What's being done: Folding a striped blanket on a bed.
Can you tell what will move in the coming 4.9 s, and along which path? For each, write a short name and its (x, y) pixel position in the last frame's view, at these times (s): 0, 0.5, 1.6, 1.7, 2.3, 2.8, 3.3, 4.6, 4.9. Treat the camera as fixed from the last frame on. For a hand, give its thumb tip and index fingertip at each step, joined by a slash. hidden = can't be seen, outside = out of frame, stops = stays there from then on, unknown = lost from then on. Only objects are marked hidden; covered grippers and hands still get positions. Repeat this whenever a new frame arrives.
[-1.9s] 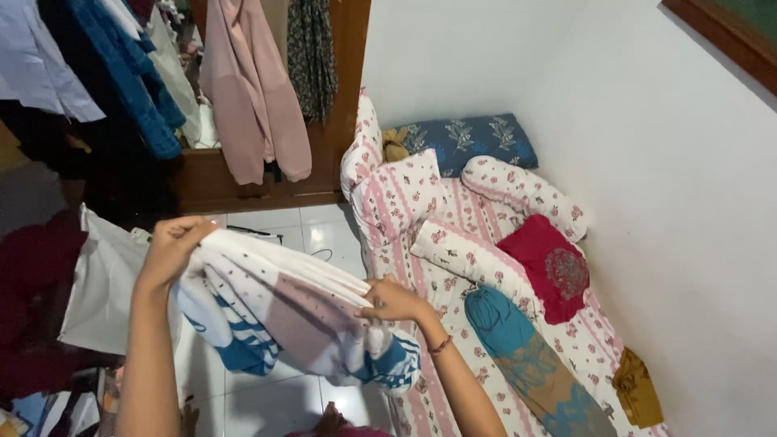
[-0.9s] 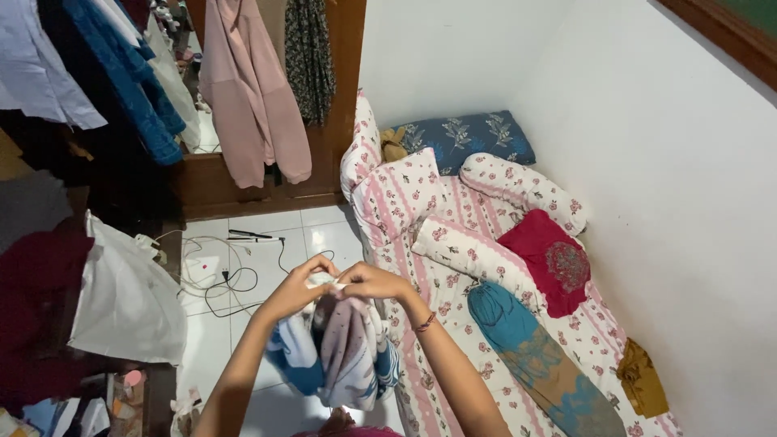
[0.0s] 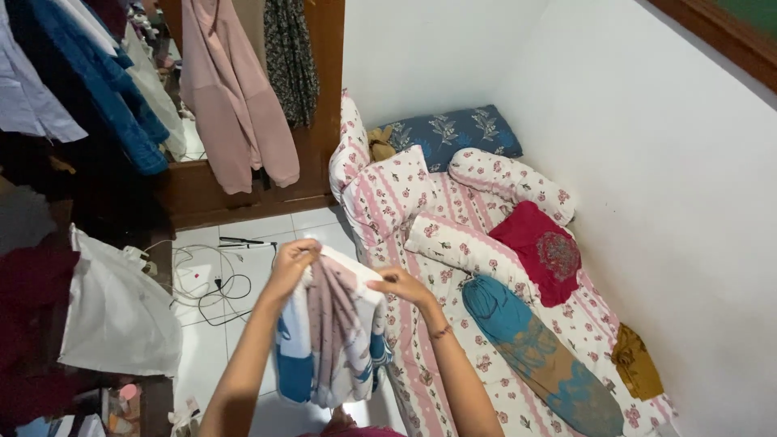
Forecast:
white, blue and pink patterned blanket: (330, 322) (324, 302) (331, 322) (330, 319) (340, 307) (350, 331) (356, 345) (308, 312) (317, 311)
left hand: (320, 253)/(323, 252) (270, 240)/(271, 237) (319, 243)/(315, 257) (315, 237)/(313, 252) (286, 250)/(288, 258) (341, 294)/(340, 279) (352, 290)/(357, 286) (287, 253)/(292, 247) (262, 245)/(266, 240)
right hand: (364, 288)/(367, 293) (378, 291)/(384, 301) (370, 283)/(372, 286) (371, 289)/(375, 292) (380, 289)/(396, 296) (342, 290)/(364, 295) (349, 292)/(366, 299) (360, 331)/(372, 326) (393, 321)/(389, 324)

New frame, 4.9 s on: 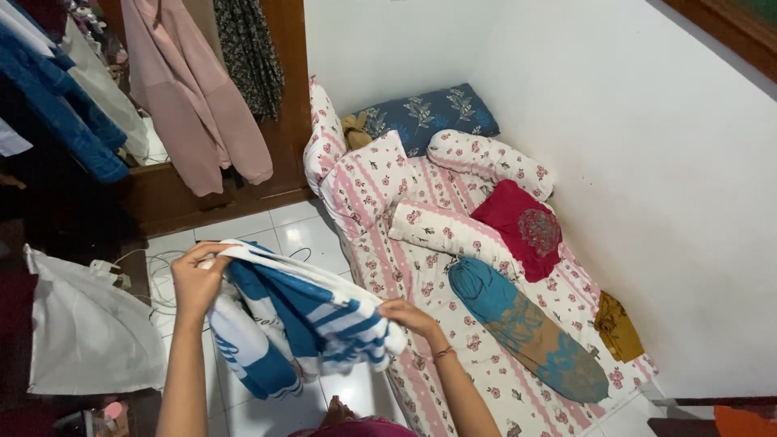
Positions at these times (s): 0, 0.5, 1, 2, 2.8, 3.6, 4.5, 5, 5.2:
white, blue and pink patterned blanket: (297, 316) (295, 313) (292, 315) (290, 324) (304, 322) (305, 324) (334, 343) (318, 341) (319, 339)
left hand: (232, 254)/(235, 249) (230, 258)/(231, 253) (247, 268)/(247, 261) (241, 271)/(244, 265) (230, 268)/(229, 262) (260, 275)/(256, 267) (344, 322)/(333, 303) (309, 278)/(319, 292) (290, 275)/(323, 286)
right hand: (378, 317)/(374, 320) (372, 310)/(367, 316) (368, 328)/(376, 313) (382, 340)/(384, 331) (401, 308)/(411, 307) (377, 315)/(375, 312) (337, 285)/(338, 281) (328, 299)/(319, 289) (322, 290)/(321, 286)

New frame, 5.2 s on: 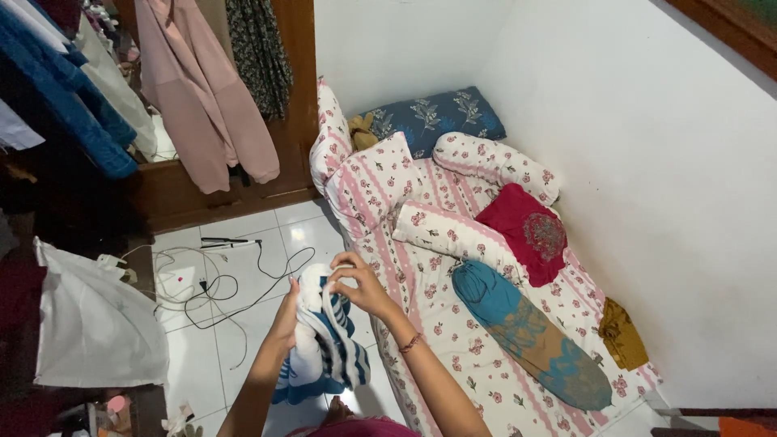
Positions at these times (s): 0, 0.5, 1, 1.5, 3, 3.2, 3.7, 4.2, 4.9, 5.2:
white, blue and pink patterned blanket: (323, 336) (317, 342) (315, 344) (312, 361) (315, 349) (317, 341) (314, 332) (319, 335) (304, 312) (294, 299)
left hand: (296, 272)/(329, 284) (303, 274)/(317, 292) (299, 272)/(319, 285) (280, 267)/(279, 271) (330, 302)/(332, 296) (326, 286)/(325, 289) (308, 261)/(314, 258) (322, 269)/(329, 263) (294, 238)/(292, 225) (272, 217)/(268, 203)
right hand: (327, 288)/(327, 284) (321, 301)/(322, 300) (333, 287)/(335, 288) (327, 354)/(325, 346) (332, 294)/(327, 292) (339, 286)/(337, 276) (332, 285)/(332, 278) (323, 265)/(328, 259) (320, 315)/(324, 310) (317, 349)/(341, 341)

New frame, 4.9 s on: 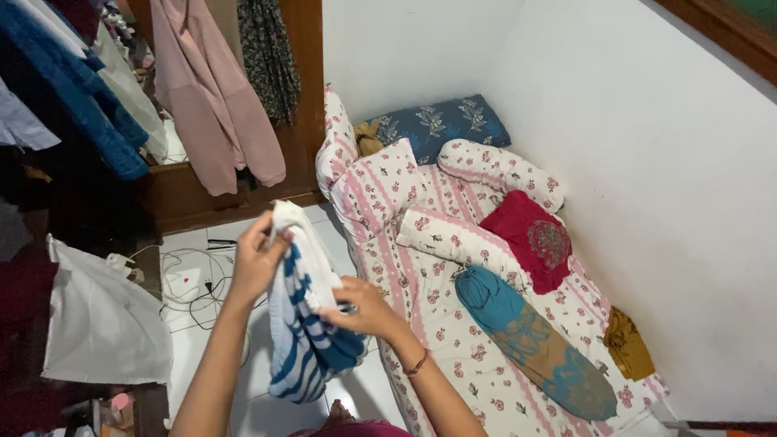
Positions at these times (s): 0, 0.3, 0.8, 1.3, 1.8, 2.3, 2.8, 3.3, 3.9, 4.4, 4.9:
white, blue and pink patterned blanket: (306, 310) (296, 297) (254, 290) (292, 335) (333, 352) (331, 351) (282, 321) (269, 317) (307, 344) (305, 355) (293, 326)
left hand: (298, 237)/(296, 225) (277, 216)/(273, 203) (183, 200)/(182, 194) (265, 243)/(260, 241) (324, 317)/(324, 297) (331, 306)/(329, 304) (234, 275)/(231, 276) (171, 282)/(169, 274) (232, 342)/(203, 331) (169, 363)/(153, 376) (154, 283)/(137, 286)
right hand: (322, 313)/(325, 309) (319, 349)/(342, 342) (350, 385)/(364, 374) (343, 307)/(348, 311) (320, 309)/(355, 305) (338, 294)/(363, 299) (372, 324)/(382, 326) (381, 289)/(379, 285) (378, 263)/(378, 268) (428, 303)/(452, 301) (461, 317)/(465, 317)

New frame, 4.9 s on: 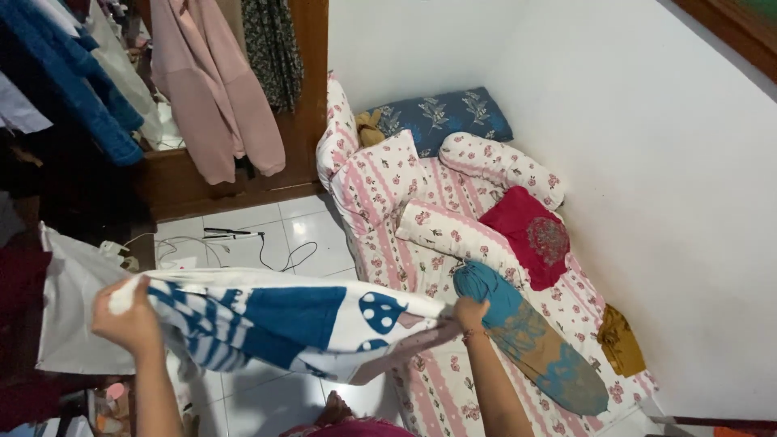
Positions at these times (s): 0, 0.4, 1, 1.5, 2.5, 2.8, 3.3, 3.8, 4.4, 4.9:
white, blue and pink patterned blanket: (289, 322) (271, 318) (284, 339) (318, 332) (306, 312) (297, 313) (280, 292) (279, 288) (287, 321) (305, 342)
left hand: (146, 277)/(128, 280) (107, 264)/(87, 263) (103, 342)/(106, 327) (252, 299)/(231, 294) (276, 279)/(273, 255) (260, 259)/(250, 235) (216, 258)/(199, 237) (237, 262)/(220, 242) (218, 285)/(203, 261) (267, 345)/(274, 316)
right hand: (458, 314)/(462, 314) (445, 313)/(457, 318) (460, 265)/(451, 272) (372, 275)/(375, 279) (323, 299)/(331, 276) (341, 350)/(345, 340) (380, 299)/(379, 290) (342, 291)/(354, 266) (372, 316)/(372, 305) (368, 341)/(372, 332)

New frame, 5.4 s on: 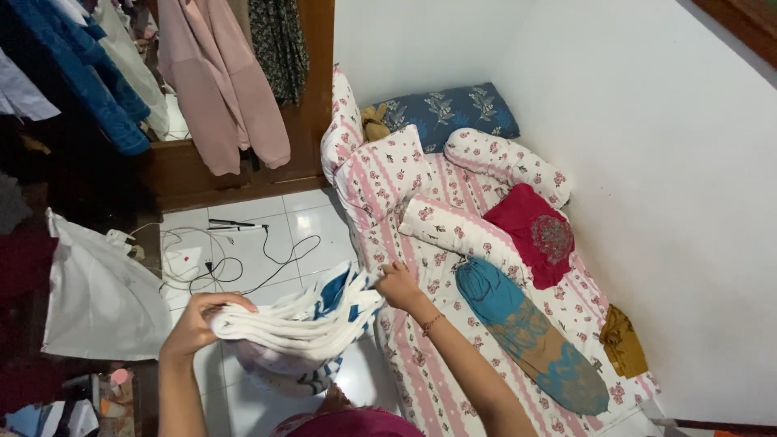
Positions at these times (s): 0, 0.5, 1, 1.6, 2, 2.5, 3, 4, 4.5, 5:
white, blue and pink patterned blanket: (301, 334) (298, 345) (281, 353) (265, 338) (263, 320) (264, 296) (272, 296) (300, 294) (314, 283) (342, 263)
left hand: (247, 335)/(254, 312) (240, 335)/(248, 314) (217, 350)/(239, 323) (164, 321)/(182, 289) (170, 298)/(176, 264) (177, 286)/(167, 257) (180, 274)/(169, 253) (192, 329)/(200, 299) (220, 257)/(200, 228) (237, 239)/(223, 229)
right hand: (388, 291)/(382, 290) (383, 333)/(380, 320) (354, 337)/(349, 287) (367, 339)/(372, 329) (379, 369)/(370, 358) (370, 301)/(372, 283) (386, 280)/(382, 275) (427, 250)/(433, 238) (418, 223)/(433, 211) (486, 259)/(496, 248)

